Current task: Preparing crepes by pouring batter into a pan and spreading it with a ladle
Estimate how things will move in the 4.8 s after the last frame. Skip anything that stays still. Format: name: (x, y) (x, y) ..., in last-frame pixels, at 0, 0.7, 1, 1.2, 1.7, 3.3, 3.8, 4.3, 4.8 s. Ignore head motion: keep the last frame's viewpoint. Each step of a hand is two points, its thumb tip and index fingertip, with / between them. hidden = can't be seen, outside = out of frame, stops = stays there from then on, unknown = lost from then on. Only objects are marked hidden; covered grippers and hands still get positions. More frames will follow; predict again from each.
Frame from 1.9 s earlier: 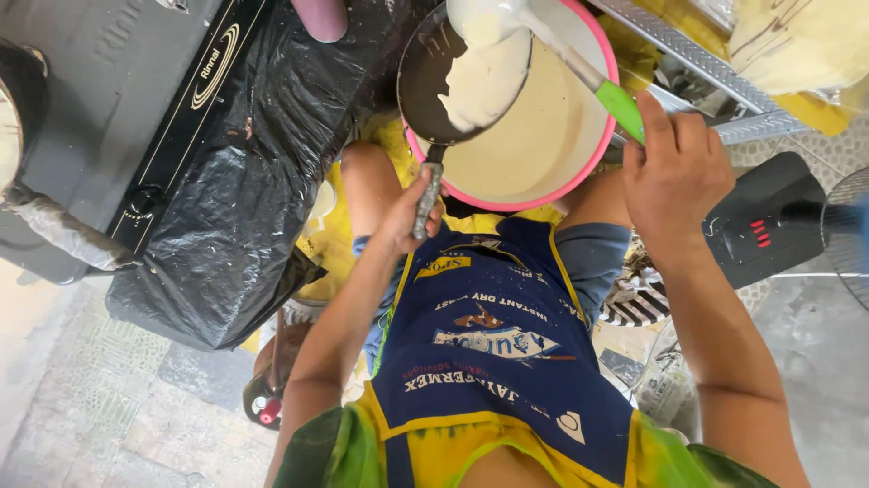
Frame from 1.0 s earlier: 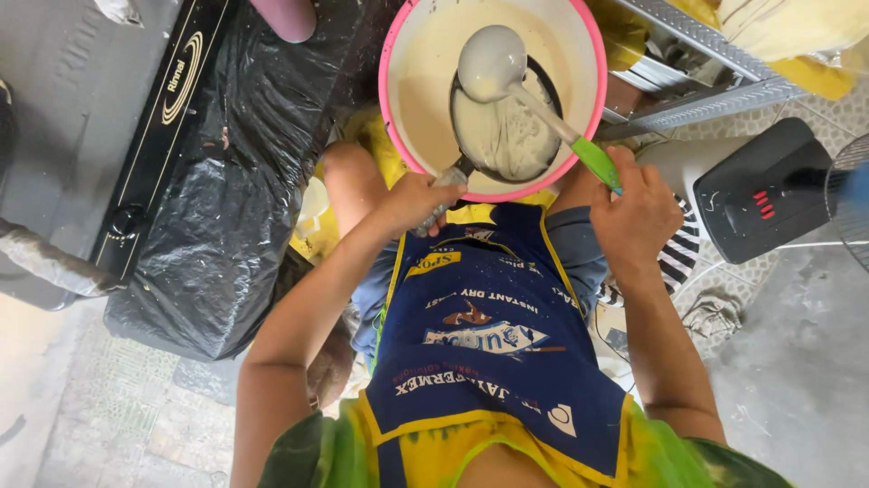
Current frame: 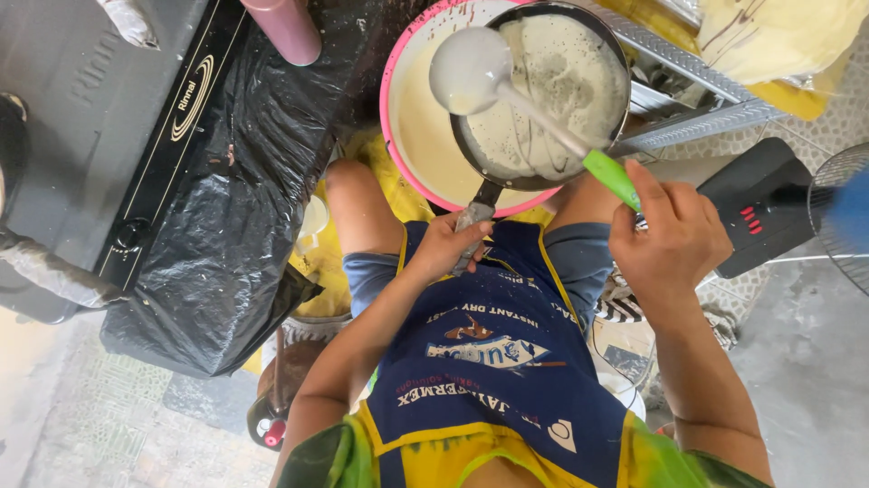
ladle with green handle: (535, 114) (535, 176) (523, 189) (527, 195) hidden (559, 207) stops
chocolate squeeze bottle with green cap: (282, 23) (282, 23) (282, 23) (282, 23) (282, 23) (282, 23) (282, 23) (297, 7) (536, 181)
black crepe pan with wrapped handle: (540, 95) (488, 119) (489, 107) (486, 100) (470, 128) outside stops
black crepe pan with wrapped handle: (34, 264) (34, 264) (34, 264) (34, 264) outside (785, 26) outside (103, 233) (432, 148)
left hand: (490, 225)/(484, 234) (410, 194)/(397, 185) (418, 190)/(402, 176) (403, 188)/(403, 192) (358, 202)/(359, 202) (197, 304)/(255, 300) (522, 203)/(483, 144) (286, 322)/(279, 330) (422, 248)/(417, 268)
right hand: (644, 201)/(632, 163) (583, 211)/(573, 198) (547, 212)/(548, 197) (519, 205)/(511, 183) (30, 270)/(61, 291) (743, 125)/(804, 82) (549, 133)/(496, 170) (285, 60)/outside (493, 196)/(516, 145)

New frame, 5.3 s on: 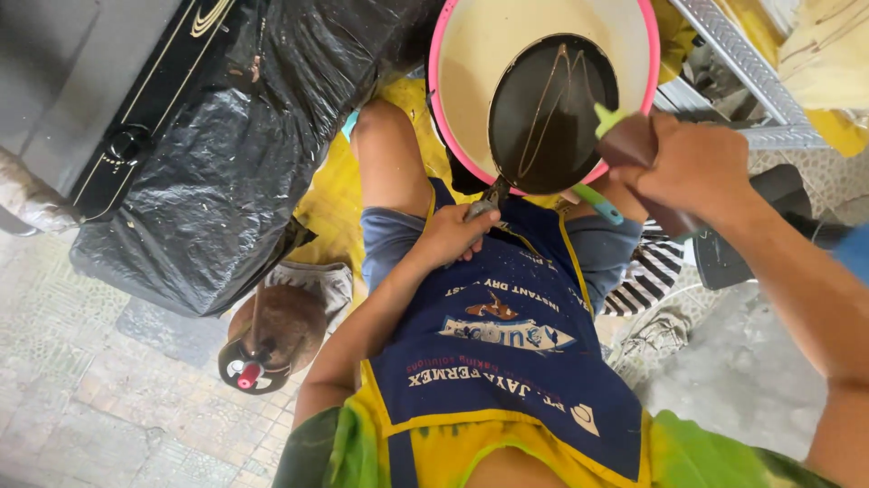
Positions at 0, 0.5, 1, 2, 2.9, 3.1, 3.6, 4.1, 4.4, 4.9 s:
ladle with green handle: (592, 199) (592, 199) (603, 180) (631, 130) (627, 75) (602, 100) (629, 95) (639, 100) (652, 107) (652, 106)
chocolate squeeze bottle with green cap: (649, 169) outside outside stops
black crepe pan with wrapped handle: (553, 115) (263, 14) (395, 27) (535, 56) (535, 6) (579, 34) (592, 97) (615, 103) (598, 103) (578, 93)
left hand: (497, 214)/(480, 233) (365, 212)/(358, 235) (391, 216)/(372, 224) (461, 136)/(426, 149) (503, 143)/(504, 165) (515, 127)/(513, 159) (512, 182)/(495, 197) (521, 195)/(508, 211) (508, 194)/(495, 211) (499, 186)/(486, 201)
right hand: (609, 178)/(647, 147) (447, 1)/outside (479, 128)/(493, 94) (708, 191)/(706, 150) (703, 182)/(706, 126) (668, 186)/(674, 137) (664, 181)/(683, 149) (674, 191)/(696, 161) (682, 200)/(706, 165) (666, 186)/(698, 163)

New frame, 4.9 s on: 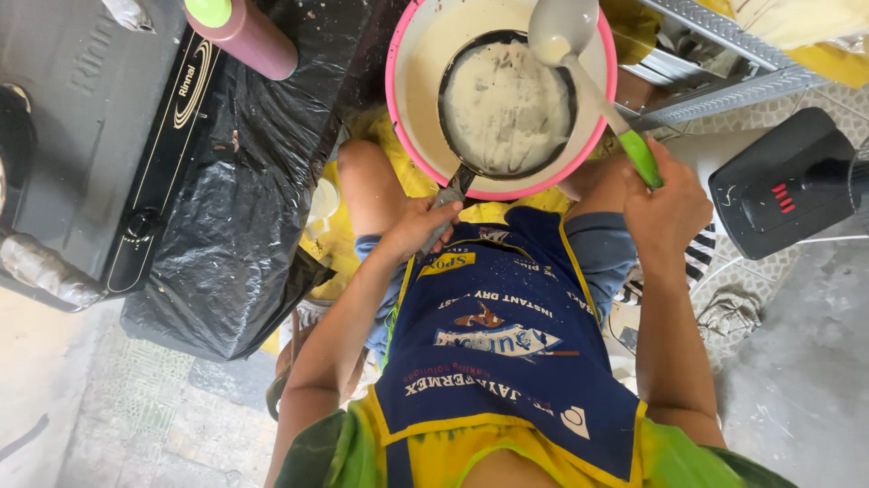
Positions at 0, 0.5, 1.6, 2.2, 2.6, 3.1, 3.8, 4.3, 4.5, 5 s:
ladle with green handle: (596, 96) (594, 93) (538, 183) (556, 188) (566, 190) stops
chocolate squeeze bottle with green cap: (244, 34) (244, 34) (244, 34) (244, 34) (244, 34) (244, 34) (244, 34) (244, 34) (251, 30) (266, 22)
black crepe pan with wrapped handle: (506, 104) (507, 98) (504, 89) (473, 59) outside outside outside stops
black crepe pan with wrapped handle: (126, 12) (126, 12) hidden outside outside outside outside outside outside (153, 165)
left hand: (461, 203)/(455, 220) (464, 197)/(446, 211) (425, 183)/(417, 178) (435, 175)/(424, 200) outside outside (232, 123)/(231, 167) (576, 151)/(555, 89) (469, 177)/(437, 129) (281, 284)/(290, 298)
right hand: (626, 170)/(649, 141) (619, 166)/(639, 140) (535, 201)/(546, 173) outside outside (615, 86)/(569, 50) (749, 111)/(825, 71) (592, 123)/(591, 133) (429, 157)/(406, 173) (251, 37)/outside

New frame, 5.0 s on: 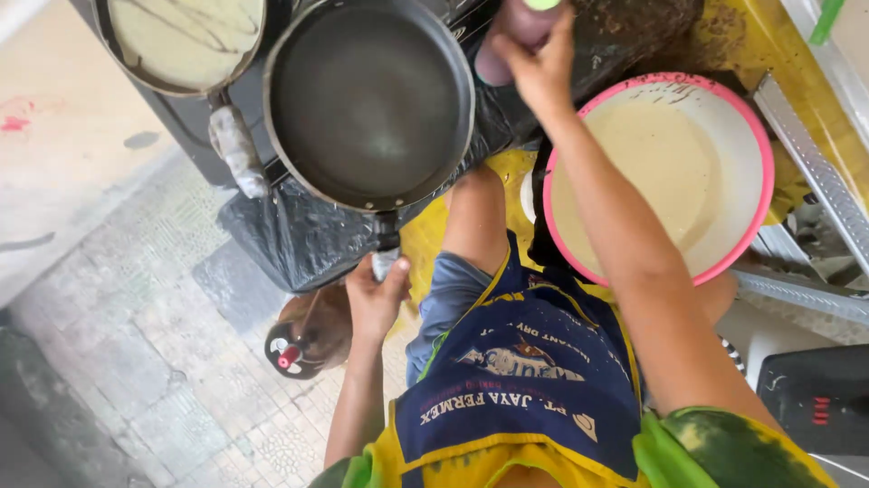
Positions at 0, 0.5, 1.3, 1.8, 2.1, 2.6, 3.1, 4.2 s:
ladle with green handle: (660, 304) (660, 304) (660, 304) (694, 293) (717, 286) (761, 271) (747, 265) (746, 237)
chocolate squeeze bottle with green cap: (516, 34) (694, 298) (766, 220) (508, 38) stops
black crepe pan with wrapped handle: (369, 103) (634, 231) (646, 192) (325, 107) (589, 145) (642, 183) (659, 181) (709, 181)
left hand: (404, 258)/(398, 273) (553, 290)/(530, 300) (550, 277)/(530, 289) (415, 282)/(408, 286) (502, 264)/(481, 249) (550, 238)/(524, 231) (580, 219)/(544, 233) (618, 222)/(602, 246)
right hand: (497, 39)/outside (637, 299)/(683, 274) (745, 213)/(794, 179) (481, 60)/(536, 3) (606, 276)/(631, 245) (792, 320)/(792, 312) (793, 340)/(806, 305) (765, 320)/(781, 294)

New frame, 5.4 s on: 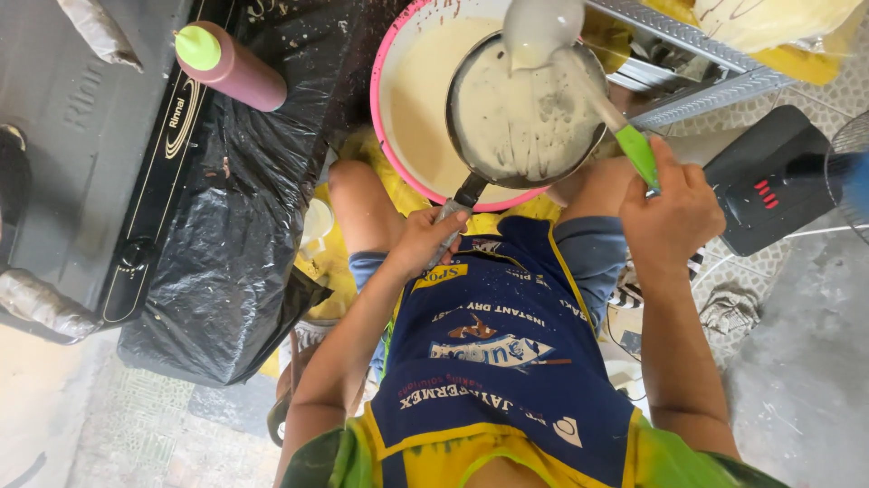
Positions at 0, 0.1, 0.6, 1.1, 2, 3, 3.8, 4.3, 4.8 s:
ladle with green handle: (592, 92) (604, 90) (588, 92) (541, 162) (520, 196) hidden (534, 202) stops
black crepe pan with wrapped handle: (38, 301) (38, 301) (38, 301) (38, 301) (38, 301) outside (437, 2) (835, 0) outside
black crepe pan with wrapped handle: (527, 108) (525, 107) (481, 95) (503, 79) (458, 122) (297, 153) outside (197, 79) (197, 79)
left hand: (464, 214)/(459, 231) (464, 214)/(460, 232) (440, 197)/(424, 211) (417, 198)/(385, 198) (408, 194)/(405, 199) (273, 213)/(293, 220) (26, 288)/(65, 281) (219, 206)/(168, 226) (307, 177)/(277, 170)
right hand: (647, 180)/(658, 137) (655, 181)/(673, 140) (628, 162)/(644, 135) (577, 198)/(573, 181) (539, 210)/(540, 195) outside (560, 171)/(505, 147) (725, 125)/(787, 84) (731, 99)/(796, 59)

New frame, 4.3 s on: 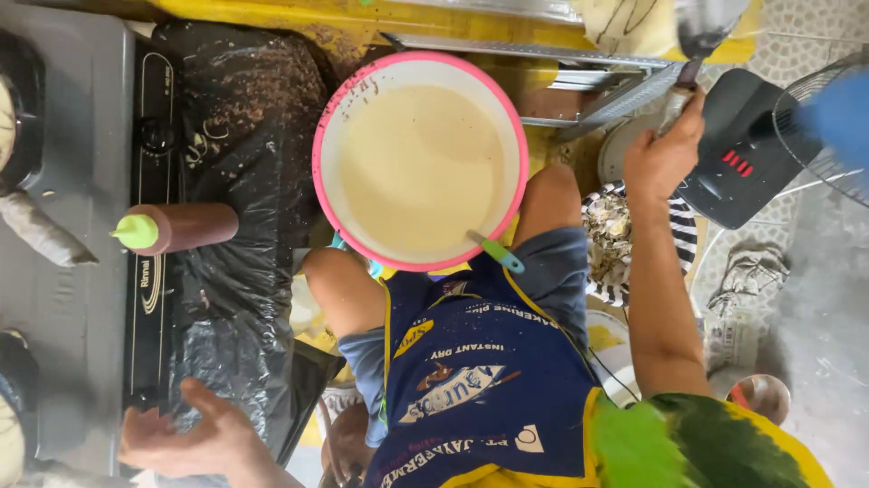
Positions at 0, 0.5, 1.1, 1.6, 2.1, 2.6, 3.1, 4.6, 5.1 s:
ladle with green handle: (494, 251) (494, 251) (494, 251) (494, 251) (494, 251) (494, 251) hidden (399, 189) (395, 213)
chocolate squeeze bottle with green cap: (179, 226) (179, 226) (179, 226) (300, 222) (492, 270) (360, 175) hidden (166, 252) (166, 252)
black crepe pan with wrapped handle: (709, 16) (699, 4) (43, 429) (284, 276) (414, 226) (313, 224) (209, 302) (328, 179) (347, 167)
left hand: (176, 384)/(137, 414) (258, 317)/(226, 324) (267, 434)/(251, 433) (335, 374)/(344, 395) (415, 325)/(417, 344) (350, 352)/(352, 366) (304, 409)/(297, 410) (330, 267)/(338, 292) (386, 270)/(403, 278)
right hand: (655, 138)/(700, 91) (654, 111)/(700, 67) (242, 263)/(248, 225) (275, 235)/(279, 190) (462, 283)/(480, 236) (353, 174)/(352, 128) (248, 240)/(229, 211) (503, 209)/(473, 186) (511, 241)/(479, 220)

